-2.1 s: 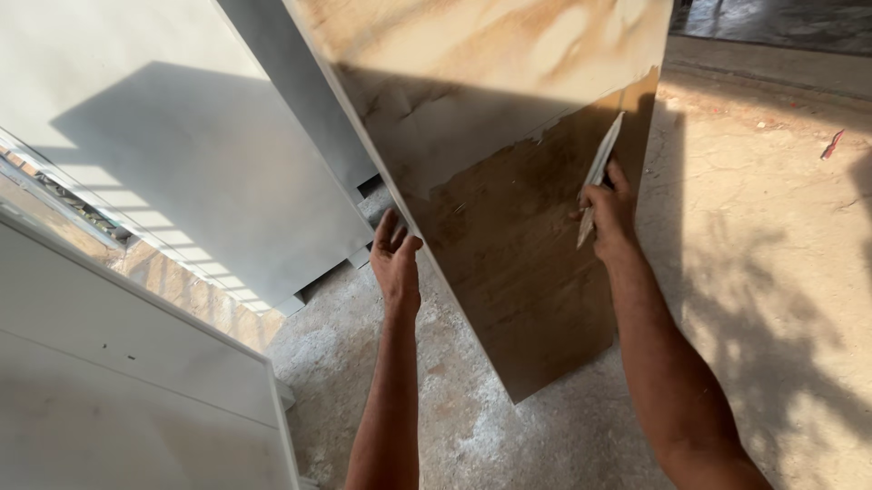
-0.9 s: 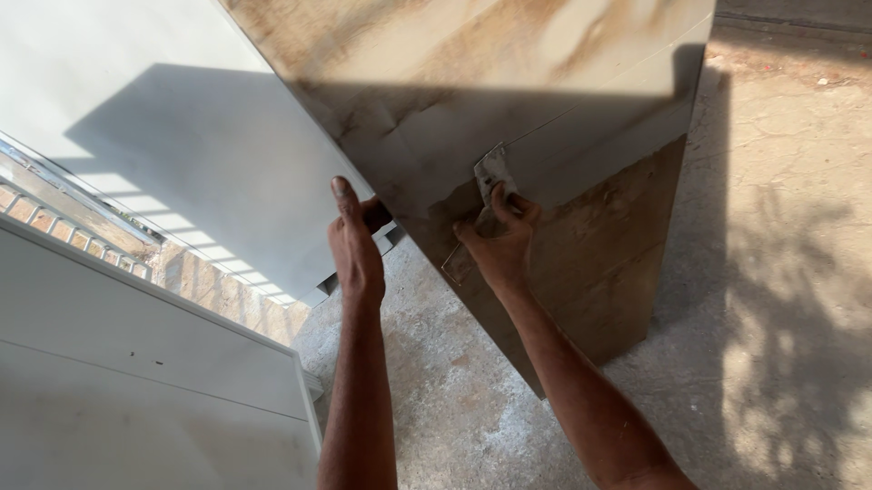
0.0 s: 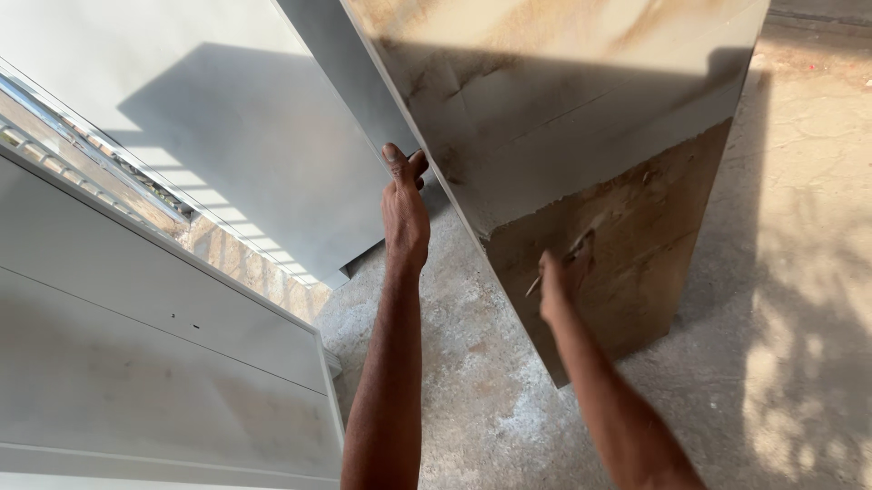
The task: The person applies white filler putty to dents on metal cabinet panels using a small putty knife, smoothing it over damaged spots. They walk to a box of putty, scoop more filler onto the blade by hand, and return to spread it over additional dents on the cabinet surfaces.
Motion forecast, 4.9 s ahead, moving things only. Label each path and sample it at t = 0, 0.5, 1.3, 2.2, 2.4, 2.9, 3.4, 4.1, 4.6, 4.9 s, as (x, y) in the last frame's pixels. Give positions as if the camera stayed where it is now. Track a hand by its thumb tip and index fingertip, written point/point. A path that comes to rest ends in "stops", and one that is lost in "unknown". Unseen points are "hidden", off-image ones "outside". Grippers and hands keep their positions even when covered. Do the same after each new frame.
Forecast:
metal putty knife: (570, 253) (748, 29) (512, 150) (643, 191) (655, 160) (631, 214) (689, 160) (633, 170) (527, 233) (486, 256)
left hand: (387, 156)/(422, 153) (396, 150)/(420, 148) (401, 127)/(442, 138) (459, 218)/(459, 208) (458, 223)/(455, 213) (459, 231)/(447, 223) (472, 252)/(467, 249) (463, 265)/(477, 261) (401, 254)/(434, 246) (382, 234)/(430, 219)
right hand: (546, 261)/(585, 238) (727, 61)/(761, 7) (509, 192)/(516, 156) (640, 228)/(627, 195) (649, 190)/(641, 162) (619, 240)/(625, 203) (668, 198)/(684, 161) (607, 208)/(636, 165) (492, 252)/(527, 223) (446, 264)/(485, 242)

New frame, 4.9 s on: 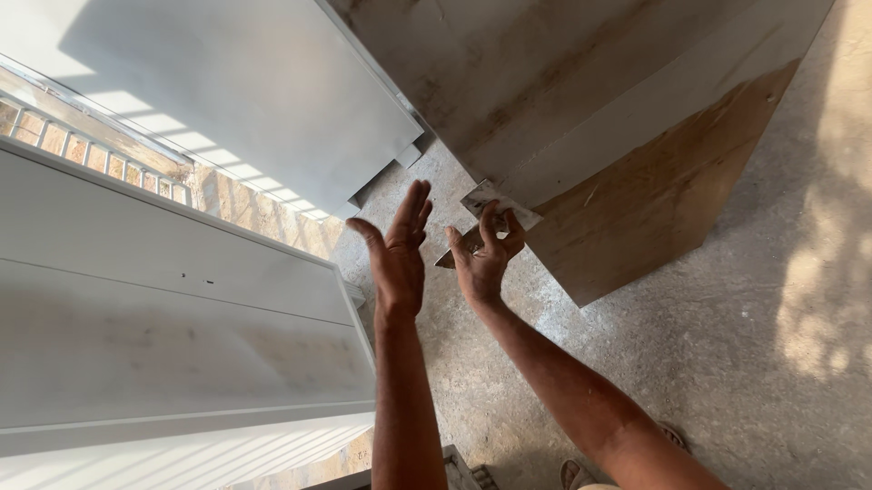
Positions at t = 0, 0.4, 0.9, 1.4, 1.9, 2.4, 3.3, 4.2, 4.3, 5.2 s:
metal putty knife: (493, 214) (605, 227) outside (697, 62) (510, 187) (613, 232) (690, 143) (752, 105) (739, 106) (560, 219)
left hand: (353, 225)/(415, 183) (390, 199)/(435, 151) (403, 195)/(434, 164) (398, 182)/(440, 162) (368, 165)/(435, 147) (409, 207)/(444, 176) (512, 274)/(483, 247) (460, 248)/(467, 226) (456, 246)/(470, 228) (445, 236)/(482, 225)
right hand: (444, 230)/(490, 195) (587, 229)/(621, 203) (799, 38)/outside (678, 108)/(698, 52) (502, 228)/(507, 182) (594, 267)/(613, 221) (665, 171)/(667, 142) (726, 135)/(761, 91) (703, 147)/(737, 92) (523, 249)/(553, 210)

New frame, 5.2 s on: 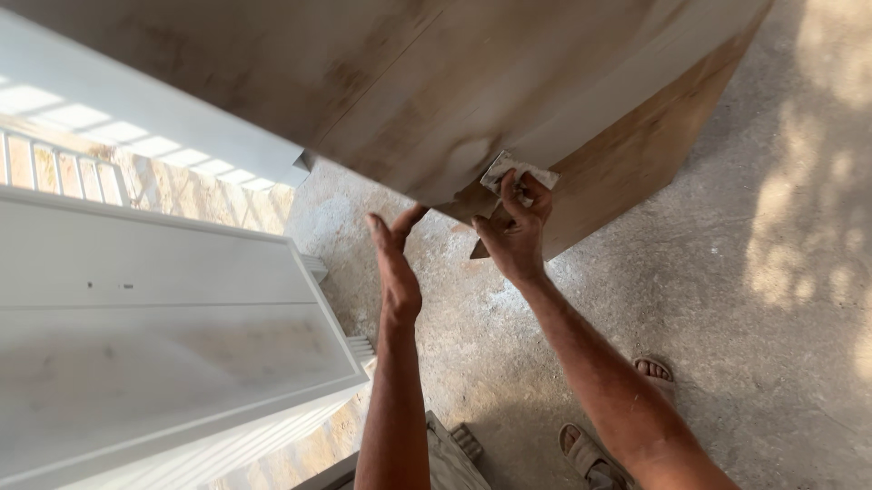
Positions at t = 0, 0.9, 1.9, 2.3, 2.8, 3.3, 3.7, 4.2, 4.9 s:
metal putty knife: (515, 181) (607, 176) (546, 160) (445, 239) (654, 193) (681, 59) (667, 90) (675, 55) (694, 2)
left hand: (369, 225)/(421, 201) (364, 244)/(401, 193) (345, 221)/(405, 190) (321, 234)/(386, 187) (474, 243)/(443, 223) (493, 218)/(465, 210) (497, 213)/(461, 200) (502, 200)/(455, 197) (475, 201)/(472, 190)
right hand: (476, 220)/(506, 171) (590, 190)/(615, 142) (537, 200)/(543, 150) (442, 274)/(439, 228) (648, 237)/(650, 189) (662, 103)/(645, 85) (646, 139)/(636, 114) (663, 85)/(674, 25) (654, 44)/outside

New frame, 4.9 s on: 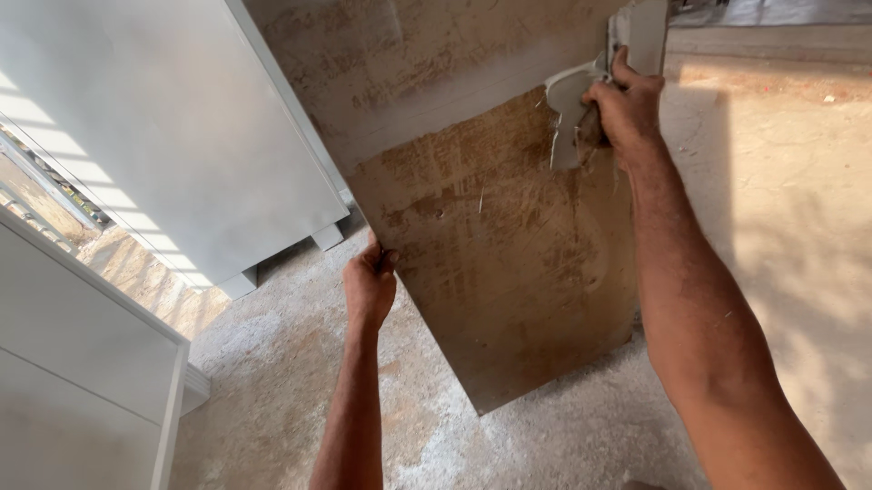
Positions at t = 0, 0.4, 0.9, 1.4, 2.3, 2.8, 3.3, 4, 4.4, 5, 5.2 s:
metal putty knife: (613, 61) (502, 116) (383, 185) (467, 240) (379, 173) (388, 167) (540, 100) (721, 102) (591, 165) (591, 170) (656, 144)
left hand: (392, 254)/(392, 243) (390, 276)/(384, 226) (414, 281)/(413, 269) (409, 272)/(407, 266) (362, 240)/(382, 240) (366, 243)/(388, 248) (362, 252)/(383, 264) (354, 255)/(372, 264) (403, 282)/(398, 283) stops
right hand: (581, 90)/(614, 39) (463, 158)/(505, 109) (326, 206)/(379, 168) (465, 265)/(490, 224) (433, 208)/(401, 208) (438, 202)/(413, 204) (578, 144)/(556, 150) (731, 149)/(689, 150) (574, 217)/(559, 181) (596, 206)/(604, 150) (637, 174)/(657, 117)

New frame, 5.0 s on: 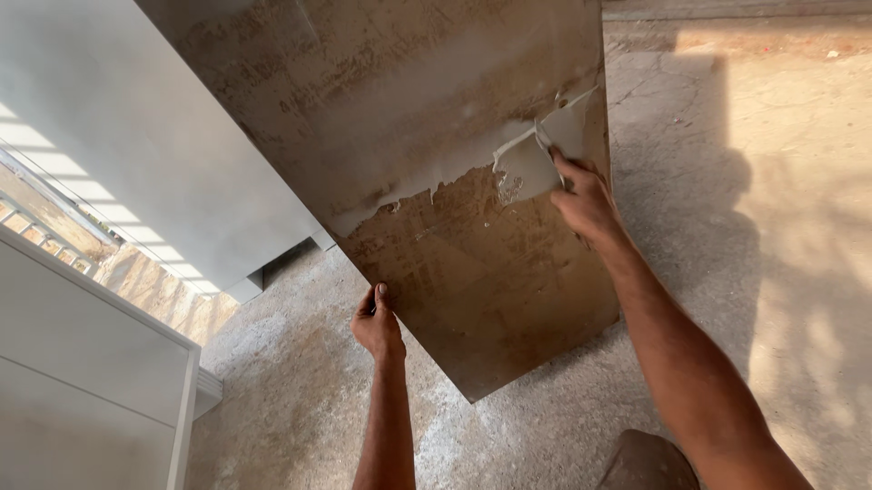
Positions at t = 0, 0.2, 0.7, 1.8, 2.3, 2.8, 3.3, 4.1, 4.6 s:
metal putty knife: (550, 154) (612, 122) (522, 152) (342, 279) (389, 238) (390, 234) (540, 153) (552, 233) (563, 276)
left hand: (380, 274)/(375, 273) (379, 277)/(373, 274) (398, 300)/(381, 273) (397, 335)/(397, 320) (409, 317)/(391, 290) (399, 307)/(375, 289) (410, 309)/(372, 292) (424, 309)/(367, 306) (413, 315)/(366, 301)
right hand: (558, 189)/(562, 132) (594, 155)/(613, 94) (500, 194)/(525, 138) (327, 314)/(336, 271) (440, 275)/(409, 266) (438, 270)/(417, 255) (570, 190)/(543, 188) (553, 263)/(536, 244) (558, 300)/(545, 267)

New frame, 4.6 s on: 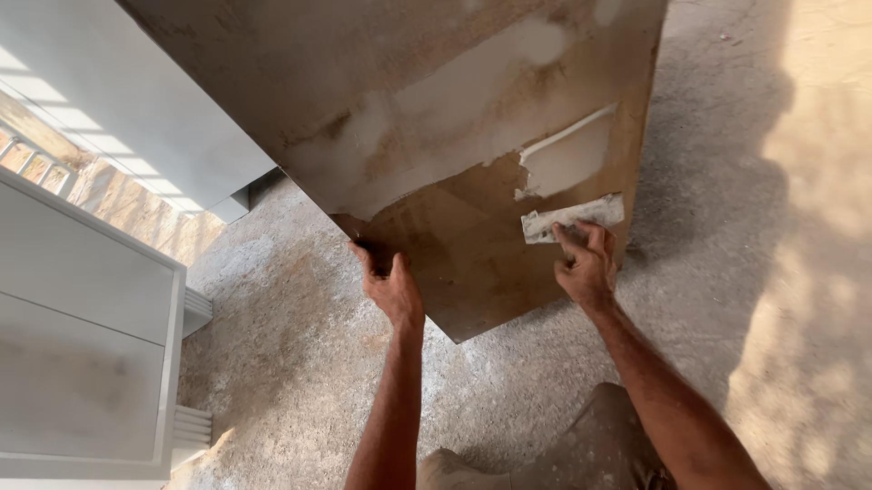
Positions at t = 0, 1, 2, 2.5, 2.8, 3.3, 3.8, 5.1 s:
metal putty knife: (572, 222) (548, 160) (364, 283) (629, 165) (640, 107) (423, 212) (444, 292) (521, 222)
left hand: (400, 258)/(348, 240) (318, 195)/(323, 186) (298, 205)/(335, 200) (297, 198)/(330, 196) (304, 192)/(335, 193) (289, 195)/(338, 200) (275, 218)/(329, 200) (319, 251)/(356, 244)
right hand: (563, 248)/(553, 210) (519, 190)/(556, 132) (347, 306)/(353, 260) (600, 173)/(646, 136) (611, 134)/(638, 87) (420, 245)/(425, 215) (425, 302)/(437, 276) (481, 247)/(515, 208)

